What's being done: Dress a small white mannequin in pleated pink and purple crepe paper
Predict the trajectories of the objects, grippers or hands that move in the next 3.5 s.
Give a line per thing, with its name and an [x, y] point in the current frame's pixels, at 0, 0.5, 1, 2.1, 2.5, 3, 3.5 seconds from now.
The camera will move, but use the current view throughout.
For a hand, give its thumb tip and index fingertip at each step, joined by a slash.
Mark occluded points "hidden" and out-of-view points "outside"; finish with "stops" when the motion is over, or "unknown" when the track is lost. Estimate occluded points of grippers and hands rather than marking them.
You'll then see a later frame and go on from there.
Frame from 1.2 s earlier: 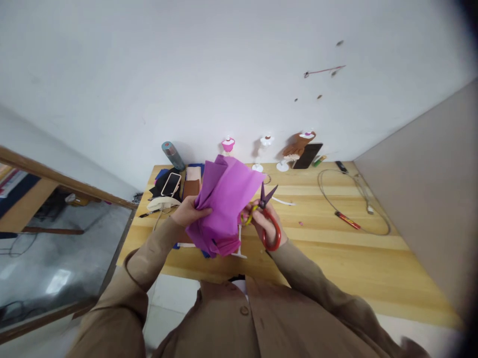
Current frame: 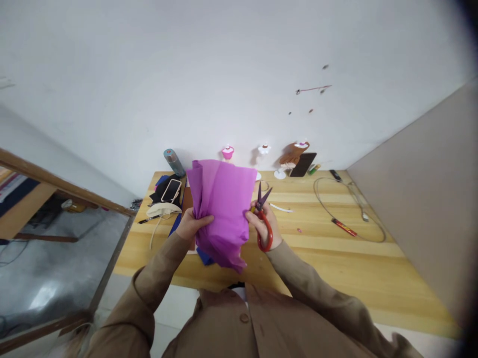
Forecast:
large purple crepe paper sheet: [223, 209] [219, 210] [217, 218] [214, 219] [221, 220] [216, 213] [220, 220]
red and yellow scissors: [261, 214] [261, 206] [256, 210] [242, 219] [250, 211] [261, 211] [258, 216]
right hand: [243, 212]/[252, 208] [243, 205]/[252, 198] [240, 209]/[250, 206] [231, 218]/[237, 214] [233, 211]/[246, 205] [241, 208]/[253, 205] [240, 215]/[251, 211]

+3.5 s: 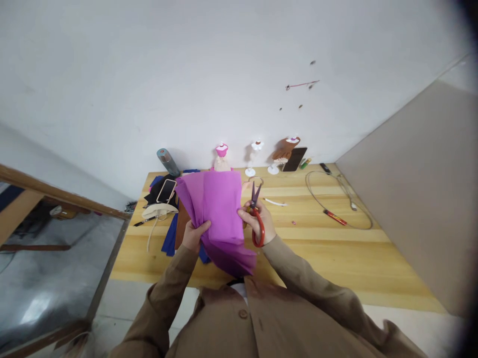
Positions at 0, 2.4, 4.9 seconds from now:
large purple crepe paper sheet: [217, 218] [203, 219] [211, 223]
red and yellow scissors: [255, 212] hidden [242, 237]
left hand: [212, 222]/[207, 218] [195, 224]/[192, 220] [209, 222]/[206, 218]

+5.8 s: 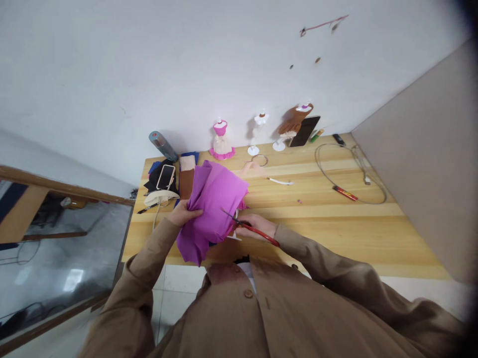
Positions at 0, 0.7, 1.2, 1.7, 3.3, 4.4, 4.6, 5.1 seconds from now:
large purple crepe paper sheet: [211, 209] [209, 211] [211, 211] [212, 212] [218, 213] [217, 217] [217, 216] [202, 219]
red and yellow scissors: [246, 225] [247, 229] hidden hidden hidden [249, 241] [251, 242] [278, 237]
left hand: [206, 214]/[201, 210] [203, 216]/[200, 212] [204, 220]/[201, 215] [206, 221]/[202, 217] [216, 224]/[212, 221] [218, 228]/[217, 222] [218, 227]/[216, 221] [203, 226]/[202, 218]

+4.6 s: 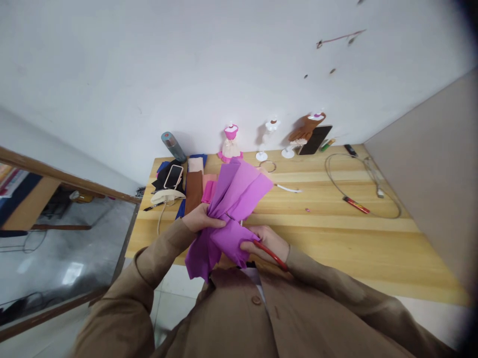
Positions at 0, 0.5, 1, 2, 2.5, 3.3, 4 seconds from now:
large purple crepe paper sheet: [227, 216] [211, 218] [223, 212] [227, 211] [228, 211] [230, 212] [233, 209]
red and yellow scissors: [260, 245] [287, 242] [307, 204] [308, 206] [310, 205] [306, 204] [308, 200]
left hand: [229, 227]/[226, 221] [213, 225]/[211, 218] [217, 218]/[221, 212] [223, 217]/[228, 209] [221, 216]/[229, 209] [225, 216]/[235, 207] [228, 214]/[247, 199]
right hand: [237, 247]/[248, 249] [279, 252]/[266, 225] [298, 215]/[292, 201] [301, 216]/[291, 202] [300, 215]/[294, 205] [294, 215]/[286, 202] [297, 212]/[288, 199]

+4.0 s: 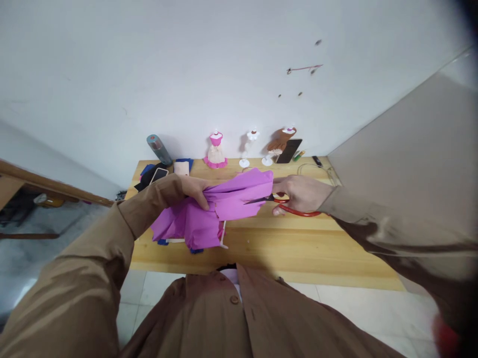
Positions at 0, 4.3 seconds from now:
red and yellow scissors: [280, 201] [259, 213]
left hand: [209, 213]/[227, 200] [211, 219]/[223, 213]
right hand: [271, 211]/[264, 201] [251, 226]/[227, 198]

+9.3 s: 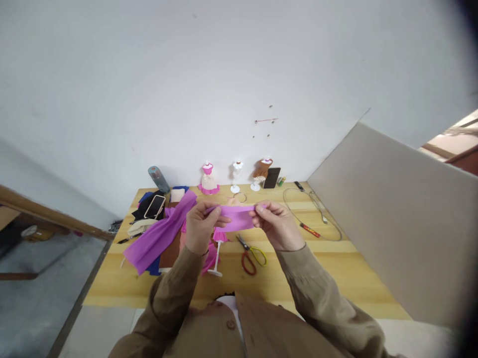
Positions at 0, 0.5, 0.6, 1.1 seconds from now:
left hand: [226, 207]/[219, 208] [217, 209]/[215, 207] [216, 209]/[216, 209] [220, 216]/[217, 215]

